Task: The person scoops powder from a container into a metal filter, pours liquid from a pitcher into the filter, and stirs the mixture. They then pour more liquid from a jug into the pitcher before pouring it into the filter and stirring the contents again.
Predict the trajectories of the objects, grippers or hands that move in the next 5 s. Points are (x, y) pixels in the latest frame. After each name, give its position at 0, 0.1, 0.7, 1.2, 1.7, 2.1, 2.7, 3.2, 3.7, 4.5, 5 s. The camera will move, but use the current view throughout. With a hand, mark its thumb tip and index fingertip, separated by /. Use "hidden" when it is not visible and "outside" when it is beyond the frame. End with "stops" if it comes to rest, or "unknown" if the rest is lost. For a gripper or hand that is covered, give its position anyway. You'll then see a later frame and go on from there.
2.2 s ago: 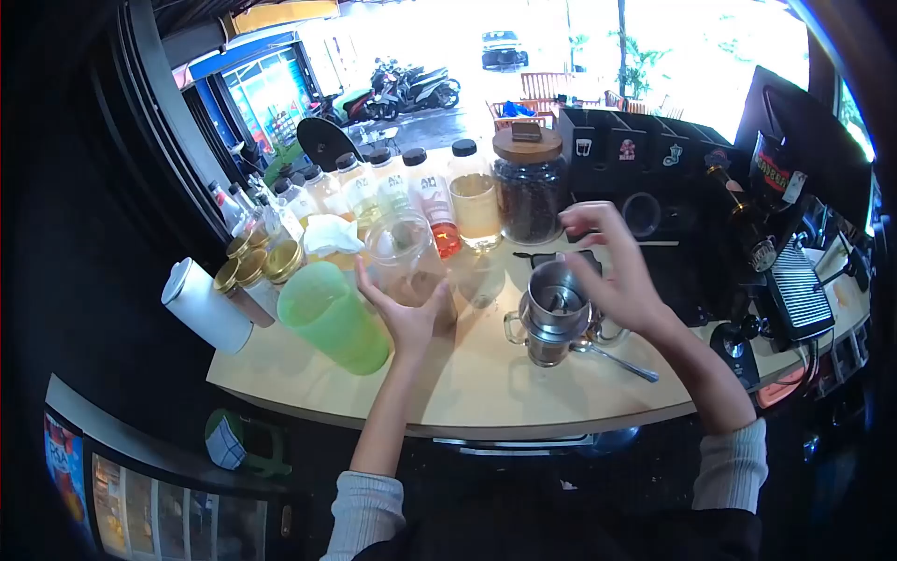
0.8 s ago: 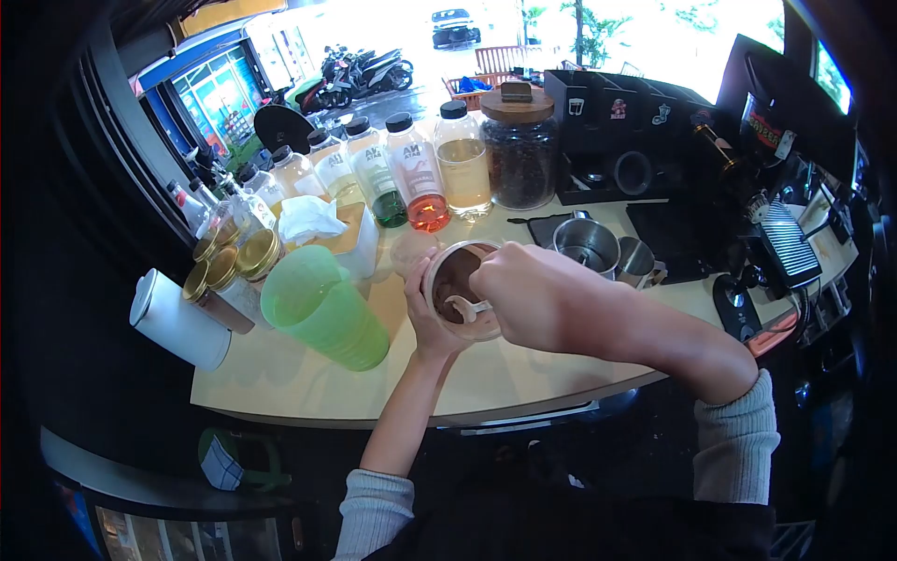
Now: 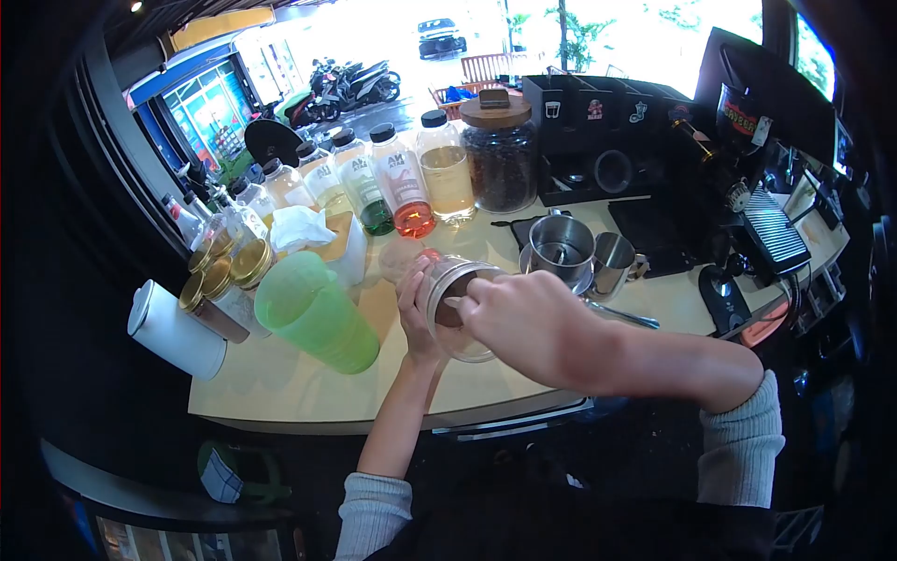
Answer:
clear plastic powder container: (458, 306) (458, 307) (461, 281) (455, 268) (448, 264) (446, 263) (444, 263) (444, 262) (450, 270) (416, 248) (419, 243)
white plastic spoon: (454, 302) (458, 300) (488, 307) (478, 262) (563, 221) (601, 233) (600, 241) (591, 245) (450, 255) hidden hidden
left hand: (474, 299)/(417, 274) (468, 297)/(416, 275) (488, 305)/(419, 262) (473, 301)/(413, 254) (472, 298)/(409, 252) (474, 295)/(406, 253) (472, 295)/(403, 251) (472, 295)/(404, 252) (474, 307)/(410, 257) (452, 272)/(376, 244) (564, 274)/(531, 210)
right hand: (495, 327)/(491, 316) (496, 330)/(490, 318) (500, 304)/(491, 305) (515, 255)/(507, 256) (609, 227)/(600, 222) (637, 242)/(630, 239) (641, 254)/(634, 246) (636, 263)/(628, 256) (480, 257)/(470, 244) (616, 212)/(614, 191) (637, 263)/(638, 267)

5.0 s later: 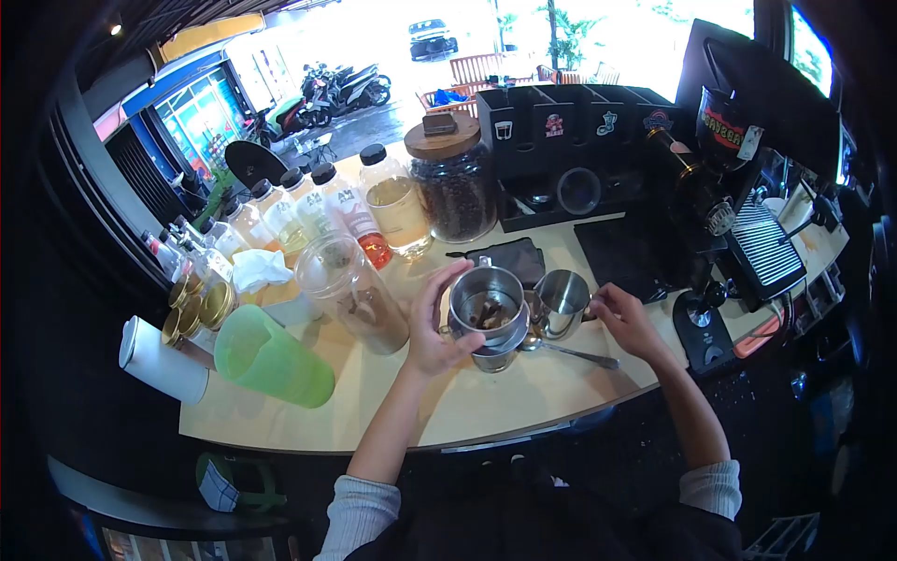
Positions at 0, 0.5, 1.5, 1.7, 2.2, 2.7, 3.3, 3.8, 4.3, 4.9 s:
small steel pitcher: (561, 303) (577, 278) (458, 290) (463, 292) (457, 291) (460, 276) (460, 260) (469, 259) (461, 269) (473, 254)
left hand: (485, 336)/(458, 261) (491, 358)/(469, 286) (491, 357)/(462, 279) stops
right hand: (593, 302)/(596, 305) (611, 266)/(613, 274) (533, 238)/(552, 227) (532, 240)/(551, 227) (523, 241)/(546, 227) (531, 224)/(546, 209) (522, 218)/(535, 202) (538, 211)/(557, 198) (505, 236)/(518, 209) (512, 223)/(525, 198)

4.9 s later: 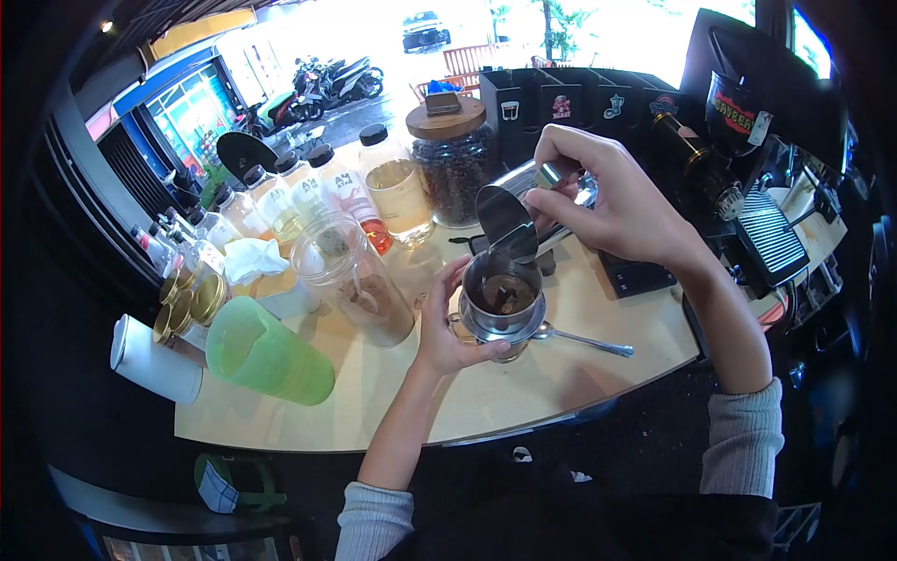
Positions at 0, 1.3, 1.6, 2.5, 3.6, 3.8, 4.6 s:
small steel pitcher: (527, 212) (581, 279) (567, 280) stops
long metal spoon: (582, 339) (582, 339) (582, 342) (538, 278) (475, 328) (519, 322) (552, 316)
right hand: (537, 196)/(549, 170) (596, 261)/(600, 264) (592, 341)/(594, 329) (582, 261)/(569, 251) (535, 324)/(528, 306) (552, 320)/(540, 305) (569, 340)/(547, 317)

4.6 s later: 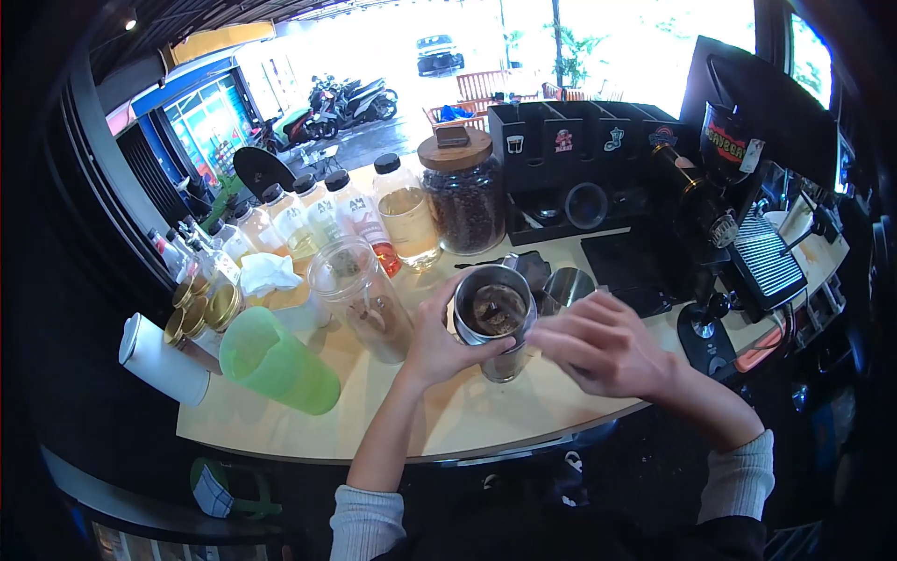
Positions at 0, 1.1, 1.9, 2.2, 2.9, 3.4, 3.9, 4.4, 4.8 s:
long metal spoon: (531, 332) (550, 316) (554, 298) (558, 304) (537, 333) (535, 332) (542, 325) (545, 322) (551, 324)
left hand: (512, 343)/(486, 271) (487, 337)/(501, 254) (485, 344)/(507, 263) (488, 346)/(510, 266) (503, 336)/(498, 260) (494, 334)/(502, 253) stops
right hand: (558, 360)/(536, 337) (558, 338)/(541, 318) (572, 299)/(556, 300) (569, 315)/(557, 307) (551, 352)/(537, 332) (550, 366)/(526, 338) (552, 355)/(531, 328) (547, 353)/(534, 326) (558, 345)/(540, 326)

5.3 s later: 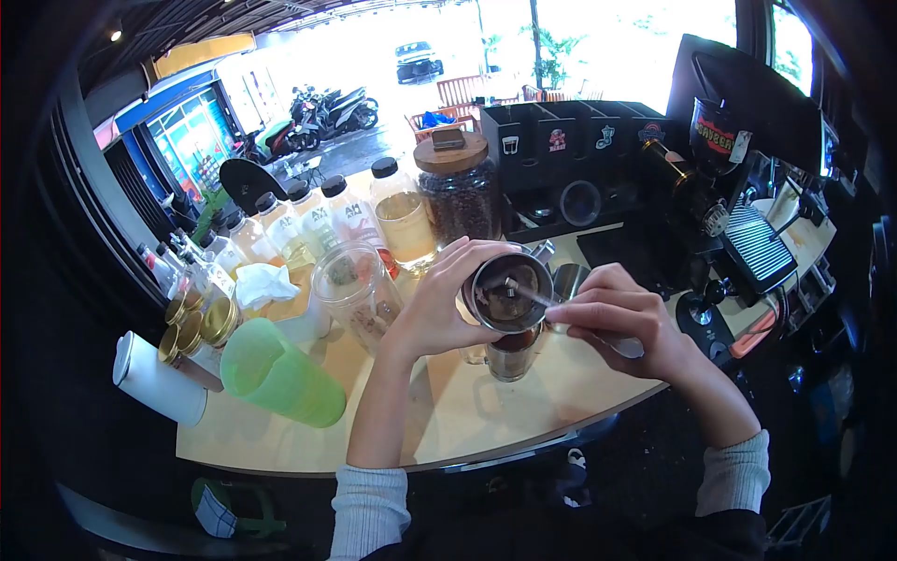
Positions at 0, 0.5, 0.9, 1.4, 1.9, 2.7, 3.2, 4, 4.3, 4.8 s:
metal coffee drip filter: (509, 293) (512, 298) (506, 291) (506, 286) (510, 285) (514, 291) (516, 294) (515, 309) (532, 318) (532, 318)
long metal spoon: (563, 311) (567, 292) (575, 274) (556, 304) (552, 307) (549, 323) (562, 331) (556, 311) (550, 316) (555, 295)
left hand: (507, 332)/(516, 250) (505, 334)/(520, 255) (507, 332)/(509, 255) (513, 322)/(501, 252) (512, 321)/(504, 253) (516, 328)/(512, 252) (521, 329)/(513, 252) (521, 351)/(497, 264) (525, 339)/(487, 246) (518, 315)/(521, 295)
right hand: (568, 339)/(550, 310) (585, 289)/(566, 298) (589, 279)/(572, 279) (559, 325)/(546, 300) (555, 331)/(553, 309) (550, 355)/(541, 333) (562, 354)/(554, 331) (564, 338)/(550, 315) (560, 343)/(543, 321) (573, 305)/(566, 282)

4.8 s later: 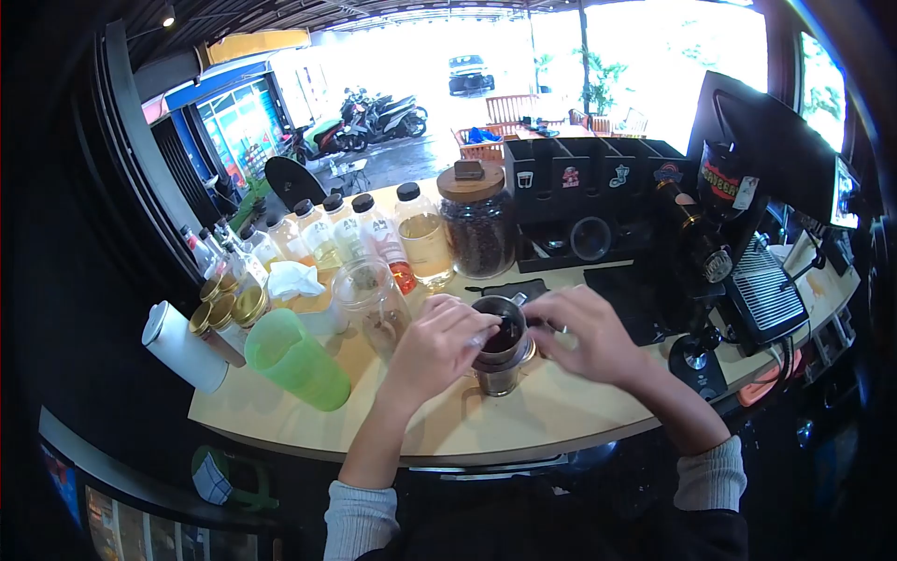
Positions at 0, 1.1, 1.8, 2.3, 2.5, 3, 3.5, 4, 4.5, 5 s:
small steel pitcher: hidden (570, 295) (520, 278) (511, 282) (512, 284) (514, 286) (514, 287) (517, 281) (508, 284) (515, 270)
long metal spoon: (521, 324) (443, 295) (434, 300) (432, 301) (432, 303) (434, 303) (436, 302) (438, 302) (426, 305) (427, 306)
left hand: (490, 337)/(493, 320) (447, 293)/(436, 289) (437, 296)/(424, 308) stops
right hand: (536, 334)/(529, 314) (605, 272)/(608, 289) (523, 255)/(551, 253) (510, 262)/(541, 254) (510, 264)/(540, 254) (515, 274)/(531, 260) (517, 275)/(532, 260) (517, 270)/(535, 255) (503, 270)/(538, 257) (513, 260)/(529, 243)

